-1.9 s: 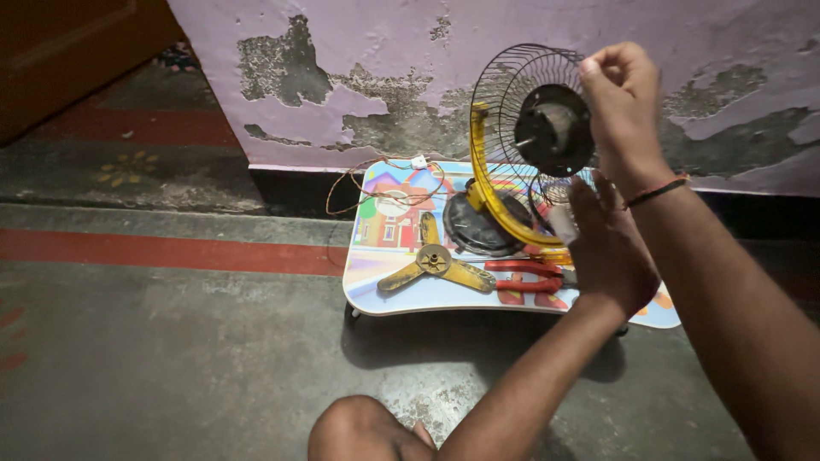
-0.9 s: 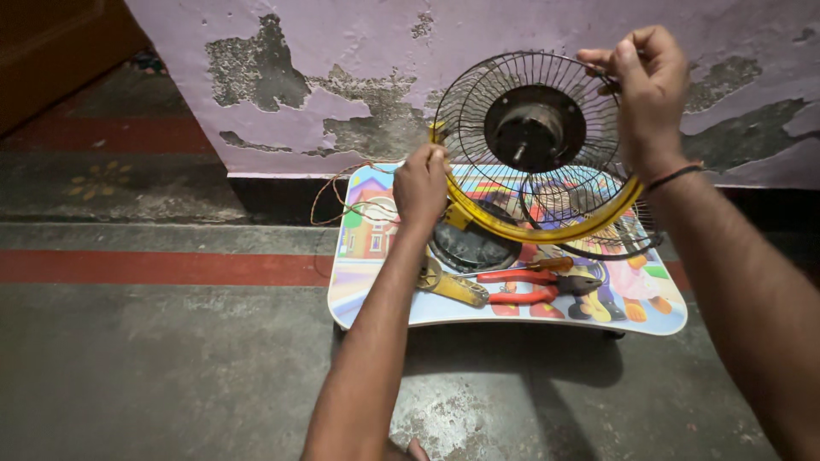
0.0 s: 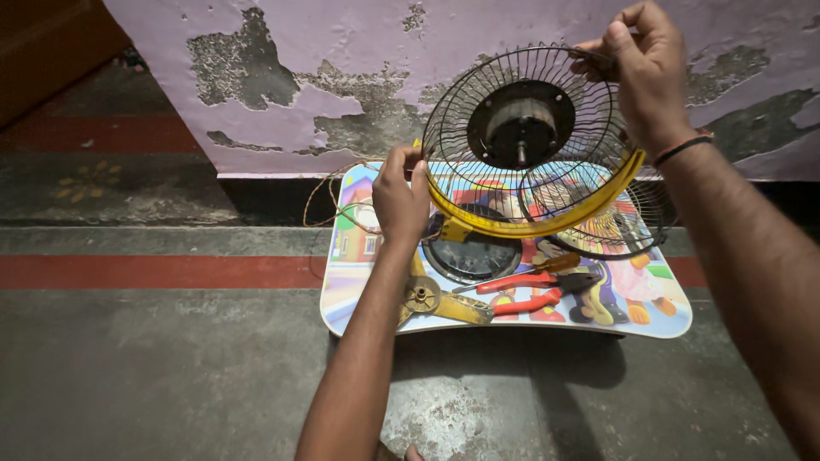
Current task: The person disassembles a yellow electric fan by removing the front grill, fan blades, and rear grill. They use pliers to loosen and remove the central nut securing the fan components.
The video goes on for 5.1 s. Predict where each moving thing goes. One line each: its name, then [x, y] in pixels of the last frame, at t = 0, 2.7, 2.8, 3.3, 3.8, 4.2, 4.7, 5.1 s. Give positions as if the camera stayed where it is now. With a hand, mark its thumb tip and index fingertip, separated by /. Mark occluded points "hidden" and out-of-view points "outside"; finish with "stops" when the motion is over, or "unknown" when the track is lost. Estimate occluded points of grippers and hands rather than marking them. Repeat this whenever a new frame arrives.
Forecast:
small white bottle: hidden hidden hidden hidden [410, 88] [420, 281] [436, 265] [438, 270]
right hand: [617, 25]/[613, 36] [550, 215]/[555, 207] [513, 254]/[516, 238] [494, 273]/[501, 267] [494, 279]/[495, 270] [495, 283]/[493, 272] [494, 280]/[488, 274] [495, 286]/[497, 277]

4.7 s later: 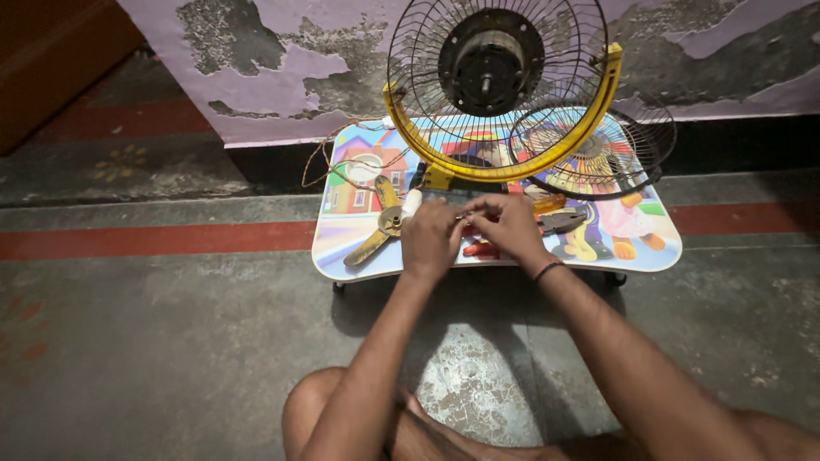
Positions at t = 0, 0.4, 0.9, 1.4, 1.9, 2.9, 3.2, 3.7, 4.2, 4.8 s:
small white bottle: [411, 204] [414, 208] [419, 196] [425, 184] [428, 189] [430, 190] [427, 190] [427, 194] [433, 192] [313, 208]
red-handled pliers: [542, 227] [542, 227] [542, 227] [542, 227] [542, 227] [542, 227] [515, 225] [551, 217] stops
left hand: [466, 222]/[462, 210] [467, 218]/[456, 218] [461, 212]/[456, 209] [471, 204]/[465, 196] [472, 209]/[467, 199] [472, 215]/[468, 203] [472, 209]/[468, 200] [472, 212]/[469, 206] [476, 232]/[476, 224] [381, 215]/[369, 196]
right hand: [471, 217]/[466, 212] [469, 221]/[471, 213] [480, 212]/[477, 202] [481, 209]/[480, 197] [479, 209]/[482, 203] [482, 211]/[484, 202] [492, 240]/[491, 207] [541, 234]/[548, 215] [532, 236]/[544, 199] [524, 238]/[535, 197]

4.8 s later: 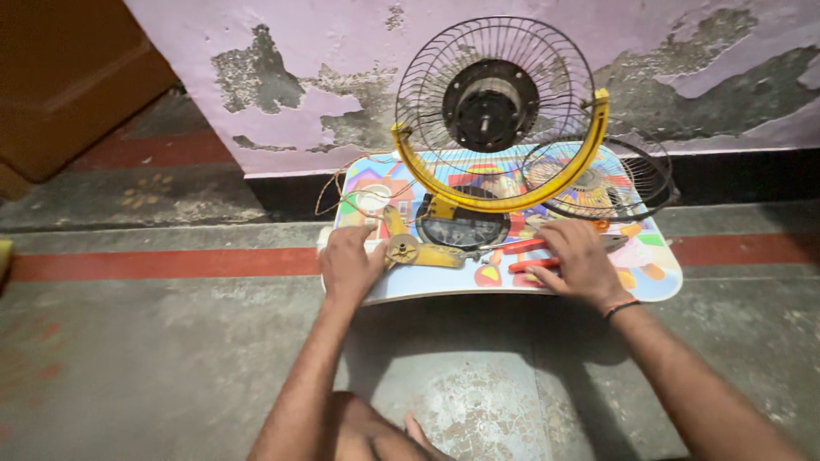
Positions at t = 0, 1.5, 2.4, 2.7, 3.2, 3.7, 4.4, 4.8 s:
yellow three-blade fan propeller: [402, 248] [465, 227] [457, 213] [466, 200] [464, 217] [480, 235] [476, 231] [454, 246]
red-handled pliers: [553, 252] [580, 253] stops
left hand: [388, 246]/[377, 228] [456, 254]/[437, 219] [450, 239]/[433, 208] [456, 229]/[448, 199] [449, 244]/[469, 246] [456, 241]/[458, 237] [450, 237]/[452, 246] [438, 251]/[446, 226]
right hand: [527, 273]/[537, 233] [483, 241]/[485, 215] [500, 228]/[509, 183] [532, 212]/[509, 163] [498, 213]/[492, 210] [508, 227]/[506, 223] [508, 228]/[506, 225] [486, 275]/[481, 260]

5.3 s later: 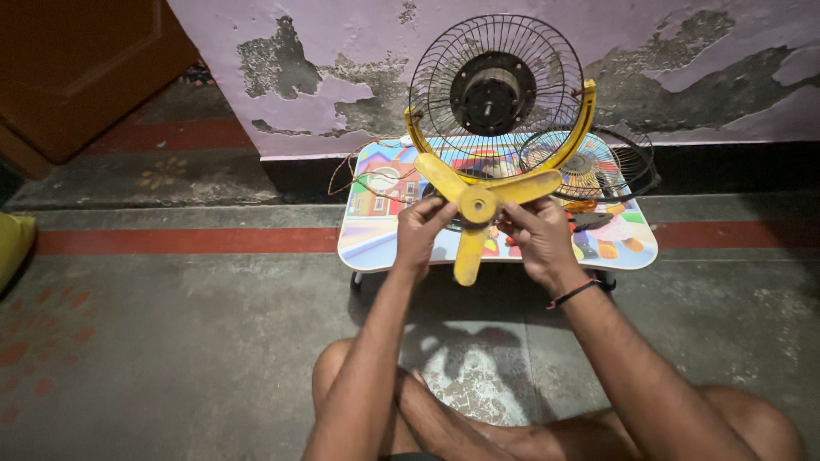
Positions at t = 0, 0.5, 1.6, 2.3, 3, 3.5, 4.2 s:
yellow three-blade fan propeller: [477, 205] [489, 207] [491, 192] [483, 196] [491, 208] [493, 195] [499, 190]
left hand: [452, 208]/[456, 202] [468, 209]/[470, 205] [439, 213]/[423, 192] [424, 219]/[423, 221] [418, 214]/[420, 214] [410, 206]/[419, 210] [475, 200]/[478, 195]
right hand: [509, 205]/[505, 202] [519, 204]/[521, 204] [528, 207]/[512, 206] [537, 206]/[524, 202] [509, 211]/[505, 203] [512, 198]/[509, 189] [519, 194]/[518, 183]

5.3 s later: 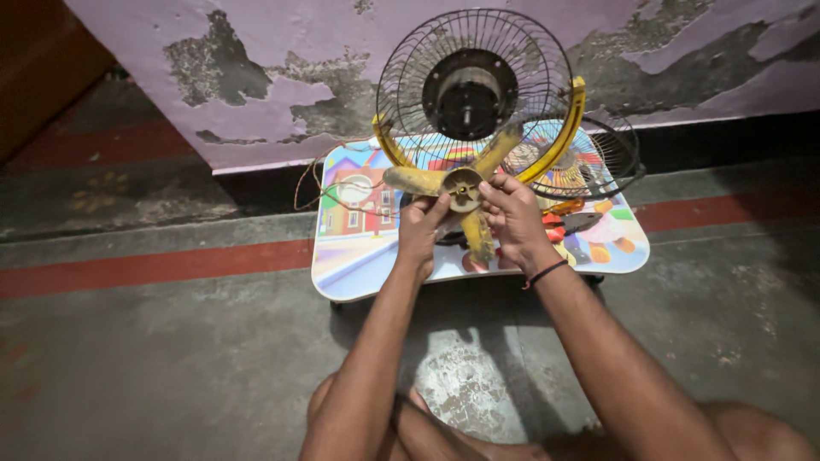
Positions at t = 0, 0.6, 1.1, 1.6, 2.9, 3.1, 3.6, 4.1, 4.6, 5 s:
yellow three-blade fan propeller: [463, 190] [463, 208] [456, 215] [454, 222] [606, 145] [581, 134] [587, 116] [567, 125] [572, 132] [573, 130]
left hand: [446, 196]/[453, 192] [451, 209]/[451, 202] [435, 225]/[442, 222] [441, 236]/[437, 218] [452, 254]/[427, 247] [453, 254]/[429, 245] [588, 187]/[579, 153] [567, 191]/[563, 188] [572, 191]/[571, 183] [470, 185]/[463, 192]
right hand: [483, 183]/[484, 181] [484, 206]/[485, 189] [471, 239]/[472, 233] [524, 212]/[547, 192] [670, 138]/[668, 141] [636, 125]/[635, 125] [625, 122]/[647, 104] [603, 131]/[612, 113] [592, 140]/[595, 131] [601, 138]/[595, 139]

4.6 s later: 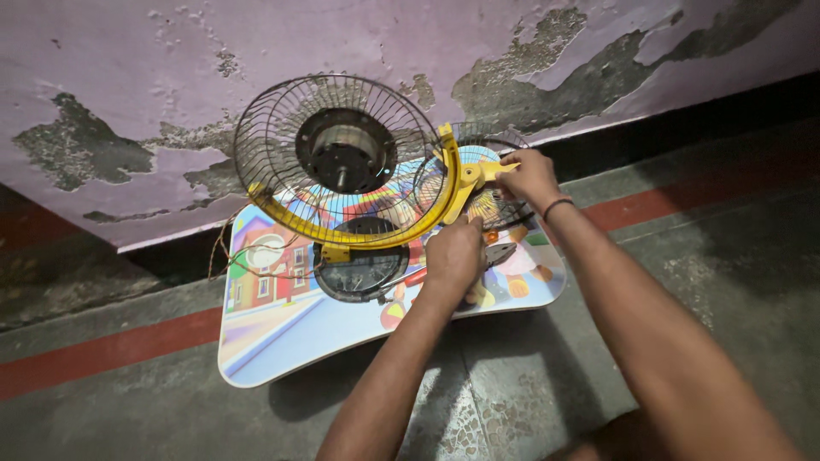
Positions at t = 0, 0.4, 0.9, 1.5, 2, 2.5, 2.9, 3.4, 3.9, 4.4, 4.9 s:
yellow three-blade fan propeller: [470, 175] [458, 186] [407, 216] stops
left hand: [479, 239]/[477, 230] [365, 255]/[362, 261] [258, 199]/[240, 184] [268, 228]/[244, 207] [268, 227]/[243, 206] [271, 231]/[245, 205] [273, 231]/[248, 207] [273, 231]/[250, 209] [276, 231]/[255, 208] [313, 269]/[279, 237] [320, 242]/[315, 224]
right hand: [498, 176]/[501, 165] [494, 184]/[490, 184] [430, 142]/[427, 120] [418, 131]/[414, 107] [384, 293]/[385, 286] [372, 307]/[373, 303] [292, 328]/[294, 324] [327, 297]/[324, 291] [419, 170]/[421, 141] [420, 131]/[417, 113] [412, 156]/[411, 135]

